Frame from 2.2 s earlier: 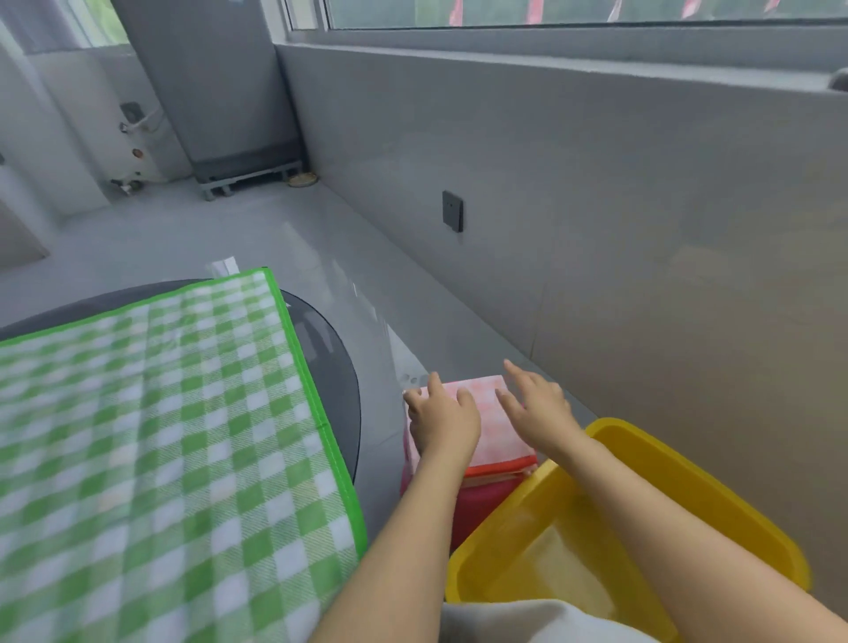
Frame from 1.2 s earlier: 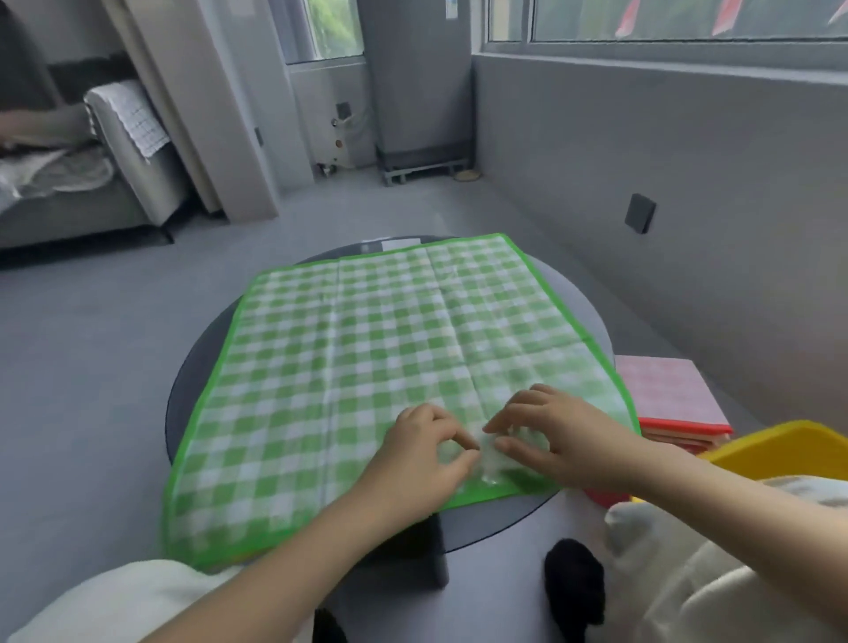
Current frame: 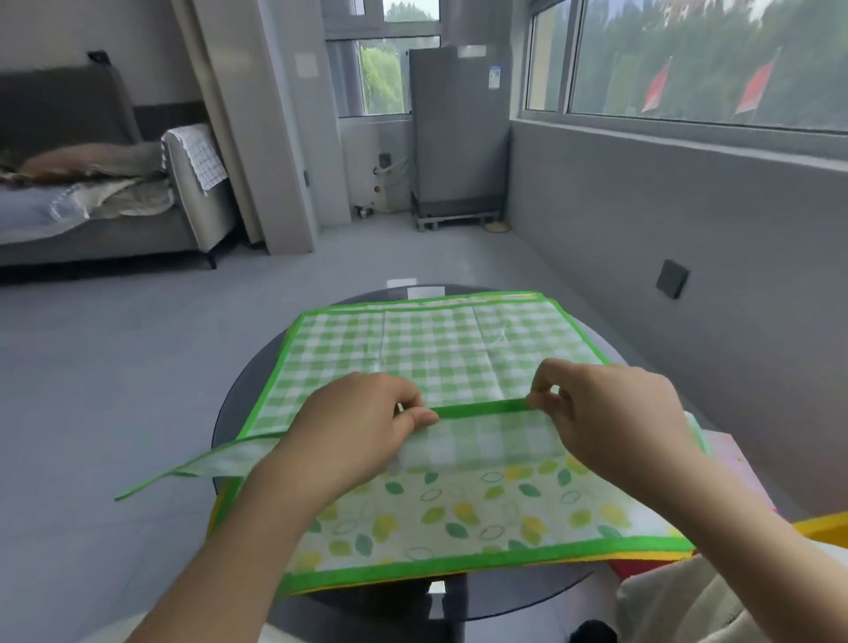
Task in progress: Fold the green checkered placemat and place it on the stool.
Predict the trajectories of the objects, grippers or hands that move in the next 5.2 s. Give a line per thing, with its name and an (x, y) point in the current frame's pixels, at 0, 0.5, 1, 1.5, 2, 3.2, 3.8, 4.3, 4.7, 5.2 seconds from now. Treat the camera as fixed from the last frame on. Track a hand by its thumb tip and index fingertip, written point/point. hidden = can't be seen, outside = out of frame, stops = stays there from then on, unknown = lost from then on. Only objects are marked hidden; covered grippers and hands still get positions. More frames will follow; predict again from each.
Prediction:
green checkered placemat: (444, 384) (444, 403) (453, 419) (446, 408) (446, 403) (438, 398) (440, 395) (439, 410) (435, 408) (441, 382)
left hand: (436, 403)/(420, 423) (428, 359)/(419, 370) (439, 387)/(437, 383) (460, 439)/(451, 392) (457, 436)/(448, 393) (348, 424)/(336, 388) (376, 393)/(371, 371) (412, 317)/(412, 315) (404, 310)/(400, 313) (391, 287)/(388, 295)
right hand: (529, 371)/(528, 373) (495, 349)/(496, 354) (498, 372)/(501, 378) (503, 402)/(510, 399) (493, 429)/(485, 389) (451, 406)/(443, 378) (463, 383)/(457, 362) (486, 320)/(485, 316) (488, 312)/(490, 313) (498, 282)/(505, 280)

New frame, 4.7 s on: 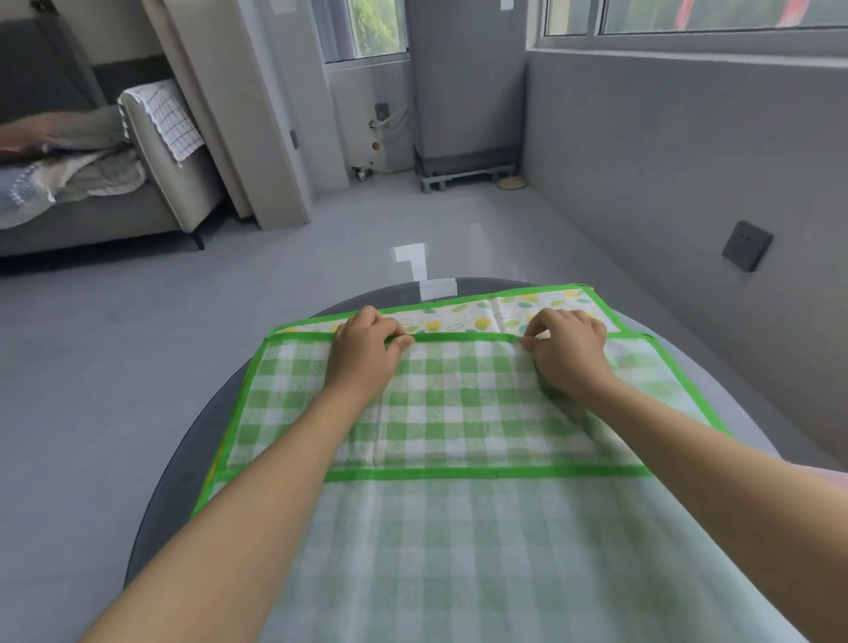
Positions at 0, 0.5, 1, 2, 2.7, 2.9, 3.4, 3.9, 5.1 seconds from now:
green checkered placemat: (457, 471) (471, 501) (480, 639) (473, 620) (480, 580) (472, 579) (471, 566) (467, 560) (481, 587)
left hand: (406, 333)/(402, 336) (377, 339)/(373, 352) (372, 633)/outside outside (478, 532)/(460, 456) (480, 534)/(463, 458) (481, 533)/(464, 457) (480, 531)/(464, 457) (288, 561)/(261, 478)
right hand: (525, 330)/(528, 330) (562, 323)/(578, 323) (615, 613)/(623, 629) outside outside outside (535, 513)/(523, 449) (604, 477)/(607, 418) outside/(343, 521)

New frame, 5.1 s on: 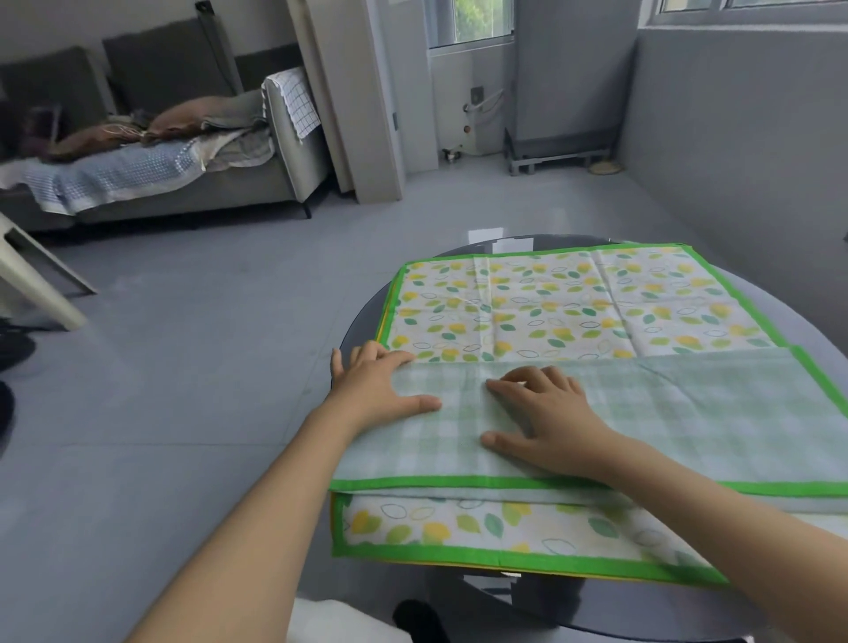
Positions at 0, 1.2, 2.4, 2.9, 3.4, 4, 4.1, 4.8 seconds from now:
green checkered placemat: (583, 424) (592, 419) (674, 432) (669, 424) (662, 410) (668, 410) (662, 409) (661, 412)
left hand: (441, 394)/(415, 348) (413, 295)/(420, 311) (637, 365)/(609, 365) (612, 388)/(588, 369) (632, 409)/(606, 376) (650, 427)/(627, 368) (646, 422)/(617, 364) (594, 352)/(583, 351)
right hand: (484, 433)/(480, 375) (486, 470)/(486, 386) (648, 454)/(664, 407) (705, 427)/(705, 394) (720, 387)/(701, 369) (703, 421)/(693, 370) (698, 417)/(708, 371) (718, 366)/(740, 359)

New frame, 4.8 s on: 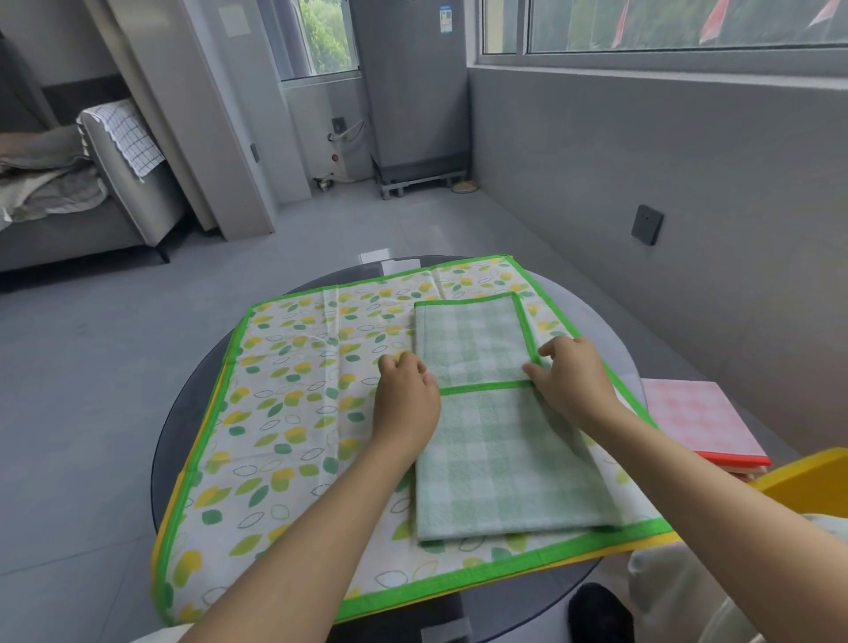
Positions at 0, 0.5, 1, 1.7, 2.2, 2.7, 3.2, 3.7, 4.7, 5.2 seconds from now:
green checkered placemat: (490, 411) (490, 410) (489, 395) (511, 451) (508, 456) (513, 460) (499, 455) (528, 403) (713, 381) (662, 426)
left hand: (426, 368)/(420, 369) (428, 361)/(413, 374) (417, 355)/(416, 367) (441, 381)/(447, 375) (466, 400)/(453, 389) (499, 422)/(479, 376) (444, 423)/(401, 392) (471, 381)/(451, 347) (657, 369)/(661, 352) (626, 408)/(605, 392)
right hand: (526, 360)/(544, 351) (533, 362)/(545, 364) (539, 345)/(544, 354) (535, 382)/(532, 366) (529, 397)/(524, 373) (533, 423)/(527, 367) (540, 410)/(572, 385) (594, 385)/(601, 347) (771, 372)/(789, 338) (718, 428)/(724, 398)

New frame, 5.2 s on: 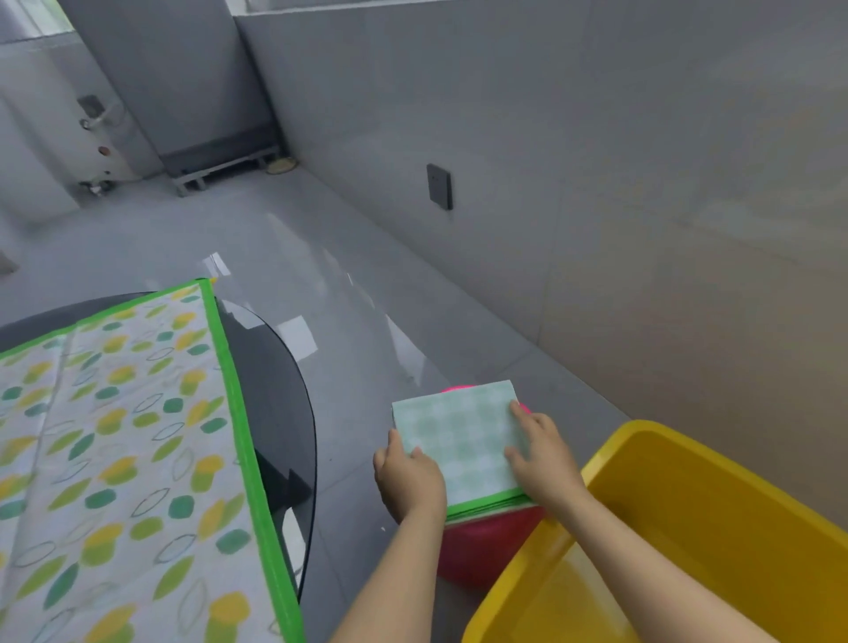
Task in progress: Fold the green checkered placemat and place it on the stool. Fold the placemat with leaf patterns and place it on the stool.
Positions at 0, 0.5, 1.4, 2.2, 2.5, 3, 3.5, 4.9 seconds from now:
green checkered placemat: (464, 445) (462, 449) (465, 444) (387, 535) stops
leaf-patterned placemat: (86, 464) (86, 464) (86, 464) (86, 464) (86, 464) (86, 464) (129, 502) (192, 507)
left hand: (408, 449)/(388, 428) (405, 452)/(384, 431) (430, 443)/(383, 424) outside outside outside outside outside
right hand: (510, 442)/(515, 397) (508, 442)/(507, 400) (501, 431)/(506, 395) outside outside unknown

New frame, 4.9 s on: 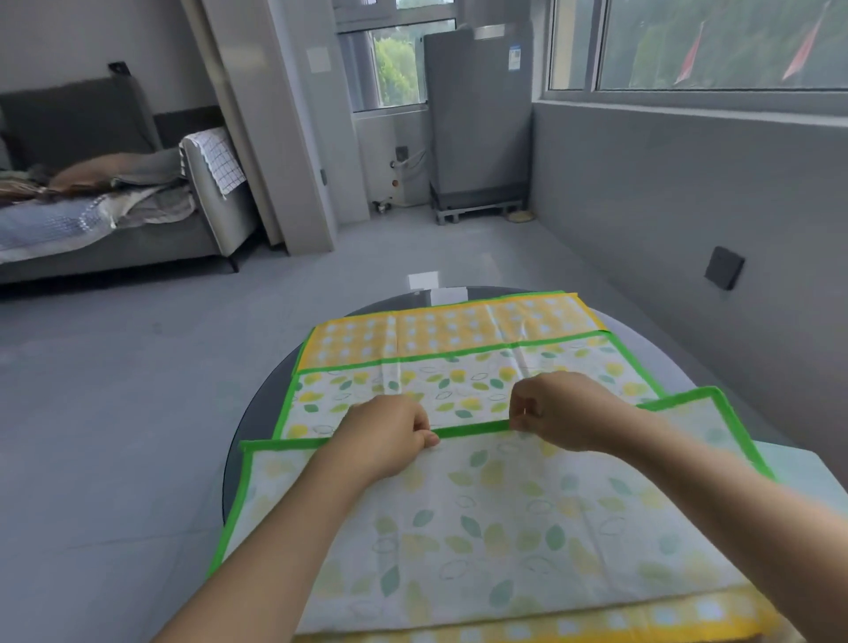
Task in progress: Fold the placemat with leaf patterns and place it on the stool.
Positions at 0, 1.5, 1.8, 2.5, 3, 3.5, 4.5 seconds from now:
leaf-patterned placemat: (477, 444) (475, 437) (471, 437) (472, 433) (480, 431) (480, 424) (475, 454)
left hand: (435, 428)/(421, 444) (476, 486)/(458, 425) (470, 480)/(454, 426) (472, 480)/(456, 427) (380, 486)/(370, 435) (359, 487)/(348, 441) (414, 349)/(409, 340)
right hand: (507, 411)/(509, 410) (490, 449)/(477, 416) (543, 466)/(527, 412) (529, 444)/(520, 402) (487, 459)/(476, 414) (486, 461)/(475, 415) (505, 337)/(503, 322)

